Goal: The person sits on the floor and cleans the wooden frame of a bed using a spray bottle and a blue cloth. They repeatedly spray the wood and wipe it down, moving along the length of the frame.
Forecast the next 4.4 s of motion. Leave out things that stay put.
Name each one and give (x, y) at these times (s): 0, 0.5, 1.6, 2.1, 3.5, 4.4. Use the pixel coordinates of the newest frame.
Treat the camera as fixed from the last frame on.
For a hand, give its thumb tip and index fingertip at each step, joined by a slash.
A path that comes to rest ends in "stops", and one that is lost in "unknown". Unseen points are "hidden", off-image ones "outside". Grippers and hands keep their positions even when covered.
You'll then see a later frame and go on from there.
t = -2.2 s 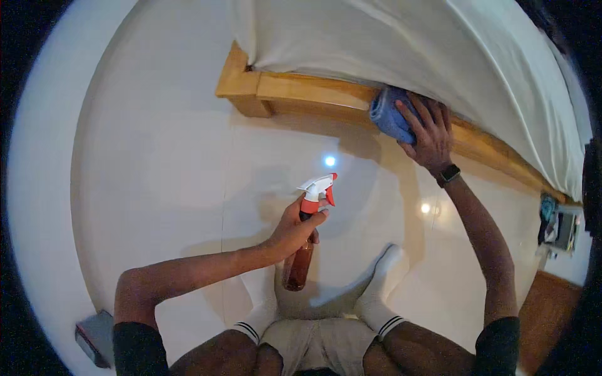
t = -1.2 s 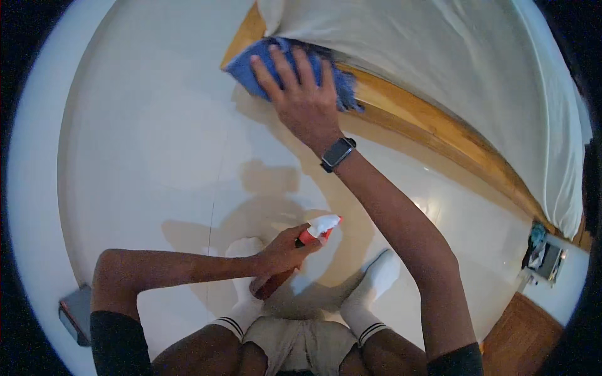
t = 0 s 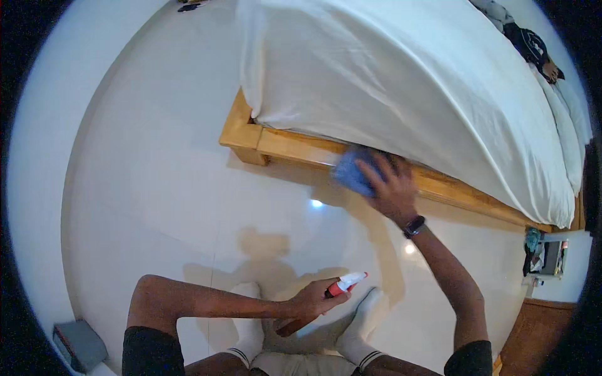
blue cloth: (363, 170) (325, 150) (373, 174) (343, 176) (453, 200) (460, 200)
spray bottle with white and red trigger: (318, 305) (311, 309) (316, 316) (317, 316) (329, 316) (328, 316)
left hand: (349, 296)/(347, 291) (342, 296)/(338, 291) (350, 296)/(344, 291) (353, 290)/(344, 284) (357, 283)/(351, 283) (352, 283)/(353, 288)
right hand: (364, 190)/(360, 162) (316, 177)/(314, 135) (378, 198)/(369, 165) (338, 205)/(344, 154) (450, 216)/(457, 190) (453, 213)/(466, 191)

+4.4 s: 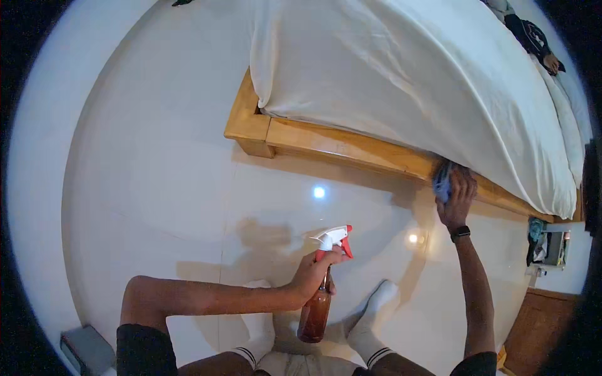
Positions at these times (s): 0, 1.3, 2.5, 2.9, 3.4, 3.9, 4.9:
blue cloth: (445, 180) (448, 196) (432, 192) (466, 196) (362, 167) (458, 182) (459, 184)
spray bottle with white and red trigger: (321, 284) (329, 288) (337, 286) (331, 286) (345, 288) (346, 291) (337, 286)
left hand: (341, 252)/(344, 259) (343, 266)/(346, 265) (355, 266)/(354, 265) (348, 273)/(343, 267) (366, 271)/(361, 266) (366, 266)/(358, 265) (357, 265)/(351, 265)
right hand: (439, 192)/(450, 170) (444, 210)/(449, 185) (430, 205)/(429, 181) (454, 205)/(463, 183) (350, 177)/(343, 152) (449, 195)/(459, 169) (449, 189)/(461, 174)

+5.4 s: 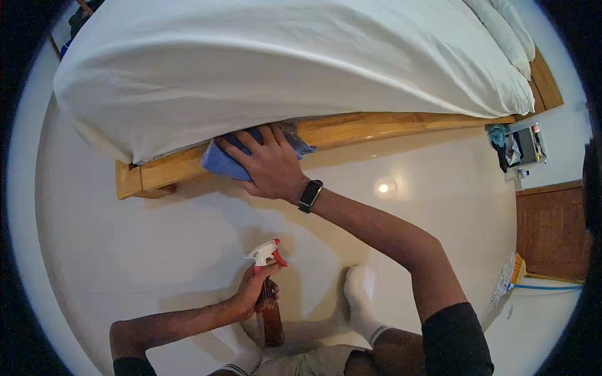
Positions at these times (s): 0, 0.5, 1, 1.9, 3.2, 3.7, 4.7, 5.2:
blue cloth: (246, 153) (391, 130) (280, 140) (258, 121) (206, 108) (199, 111) (197, 138) (296, 127)
spray bottle with white and red trigger: (267, 294) (271, 274) (275, 281) (272, 286) (290, 281) (289, 281) (295, 276) (284, 280)
left hand: (275, 265)/(277, 267) (281, 242)/(283, 243) (285, 251)/(285, 252) (284, 256)/(285, 256) (287, 241)/(293, 238) (287, 244)/(291, 239) (289, 241)/(300, 255) (283, 247)/(288, 240)
right hand: (239, 182)/(225, 141) (383, 127)/(391, 108) (269, 168)/(266, 134) (247, 146)/(244, 109) (213, 113)/(176, 112) (202, 121)/(168, 119) (207, 134)/(178, 133) (306, 134)/(282, 128)

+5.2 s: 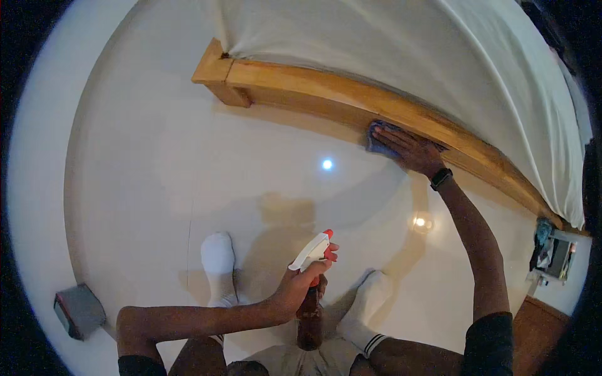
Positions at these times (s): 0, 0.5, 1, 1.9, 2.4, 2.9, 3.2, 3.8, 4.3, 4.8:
blue cloth: (388, 138) (275, 120) (407, 152) (425, 151) (293, 114) (451, 167) (391, 142) (454, 170) (465, 167) (412, 139)
spray bottle with white and red trigger: (310, 291) (303, 292) (291, 291) (293, 286) (301, 281) (297, 285) (303, 283) (396, 182) (412, 133) (407, 126)
left hand: (327, 261)/(333, 254) (323, 260)/(319, 277) (312, 263)/(313, 269) (317, 266)/(324, 262) (328, 254)/(325, 263) (323, 258)/(321, 264) (326, 254)/(325, 257) (405, 186)/(417, 164) (439, 153)/(447, 139) (424, 136)/(430, 134)
right hand: (394, 149)/(374, 133) (290, 115)/(270, 99) (412, 157)/(401, 138) (428, 160)/(414, 141) (304, 116)/(285, 97) (452, 179)/(440, 158) (388, 147)/(376, 125) (445, 174)/(447, 151) (474, 169)/(487, 178) (420, 135)/(431, 150)

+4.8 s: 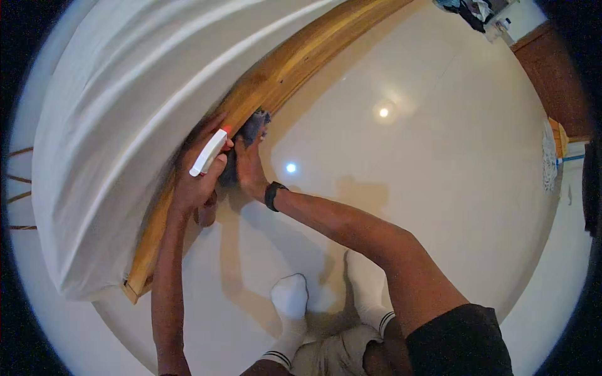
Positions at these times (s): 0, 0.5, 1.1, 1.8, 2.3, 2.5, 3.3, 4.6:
blue cloth: (246, 139) (306, 78) (345, 59) (322, 80) (323, 69) (283, 114) (289, 120) (307, 97)
spray bottle with white and red trigger: (209, 172) (211, 171) (233, 164) (230, 168) (213, 172) (215, 172) (228, 170) (229, 168)
left hand: (223, 156)/(229, 143) (223, 158)/(229, 146) (244, 154)/(254, 133) (243, 158)/(249, 134) (223, 163)/(229, 143) (226, 163)/(231, 143) (239, 158)/(244, 127) (244, 159)/(250, 133)
right hand: (243, 133)/(269, 117) (306, 59)/(321, 52) (345, 44)/(349, 38) (322, 66)/(321, 49) (330, 52)/(318, 45) (281, 107)/(268, 94) (292, 104)/(278, 94) (303, 74)/(286, 67)

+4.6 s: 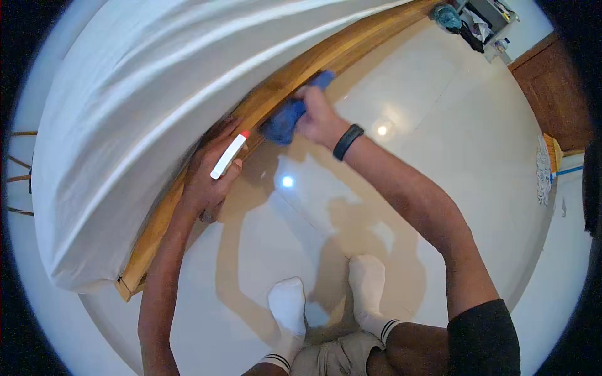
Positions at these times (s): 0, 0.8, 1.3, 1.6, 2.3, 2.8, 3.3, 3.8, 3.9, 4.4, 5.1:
blue cloth: (292, 111) (311, 103) (318, 92) (271, 153) (282, 133) (279, 134) (263, 151) (279, 131) (261, 158) (316, 97) (285, 110)
spray bottle with white and red trigger: (222, 172) (235, 166) (240, 156) (238, 160) (228, 170) (228, 169) (225, 169) (229, 168) (226, 171) (219, 172) (199, 181)
left hand: (236, 164)/(241, 142) (245, 159)/(246, 131) (254, 157)/(254, 140) (248, 158)/(247, 130) (246, 160)/(248, 133) (244, 158)/(245, 134) (239, 163)/(243, 141) (241, 161)/(246, 139) (238, 164)/(243, 144) (228, 170)/(238, 150) (208, 179)/(216, 154)
right hand: (288, 90)/(274, 84) (307, 84)/(293, 80) (316, 76)/(306, 73) (266, 127)/(256, 126) (283, 108)/(272, 105) (285, 112)/(277, 106) (264, 127)/(251, 124) (283, 112)/(279, 103) (263, 136)/(255, 128) (322, 79)/(312, 75) (291, 95)/(287, 88)

